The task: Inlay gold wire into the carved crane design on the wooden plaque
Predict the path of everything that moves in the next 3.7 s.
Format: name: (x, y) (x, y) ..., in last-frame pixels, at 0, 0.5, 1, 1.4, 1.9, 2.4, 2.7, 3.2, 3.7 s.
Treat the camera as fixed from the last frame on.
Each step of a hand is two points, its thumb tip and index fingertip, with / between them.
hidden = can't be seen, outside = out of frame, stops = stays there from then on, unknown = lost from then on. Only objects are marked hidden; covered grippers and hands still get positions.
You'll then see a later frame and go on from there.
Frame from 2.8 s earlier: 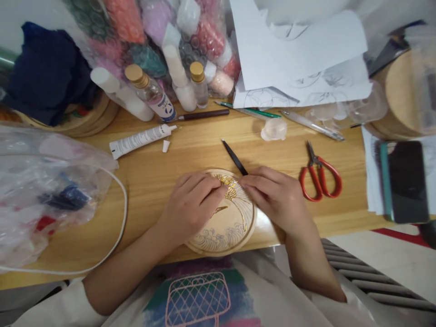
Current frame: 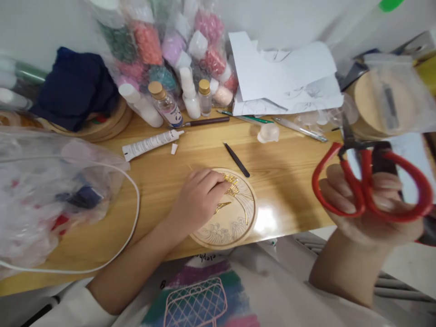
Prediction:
red-handled scissors: (364, 171) (319, 181) (280, 190) (269, 188) (269, 190) (267, 190) (246, 159) (221, 146) (283, 112)
left hand: (226, 186)/(229, 189) (227, 185)/(229, 188) (227, 187)/(230, 188) (228, 187)/(230, 188) (226, 186)/(230, 187) (225, 186)/(229, 188) (214, 173)/(217, 173) (197, 161)/(204, 165) (197, 162)/(202, 167)

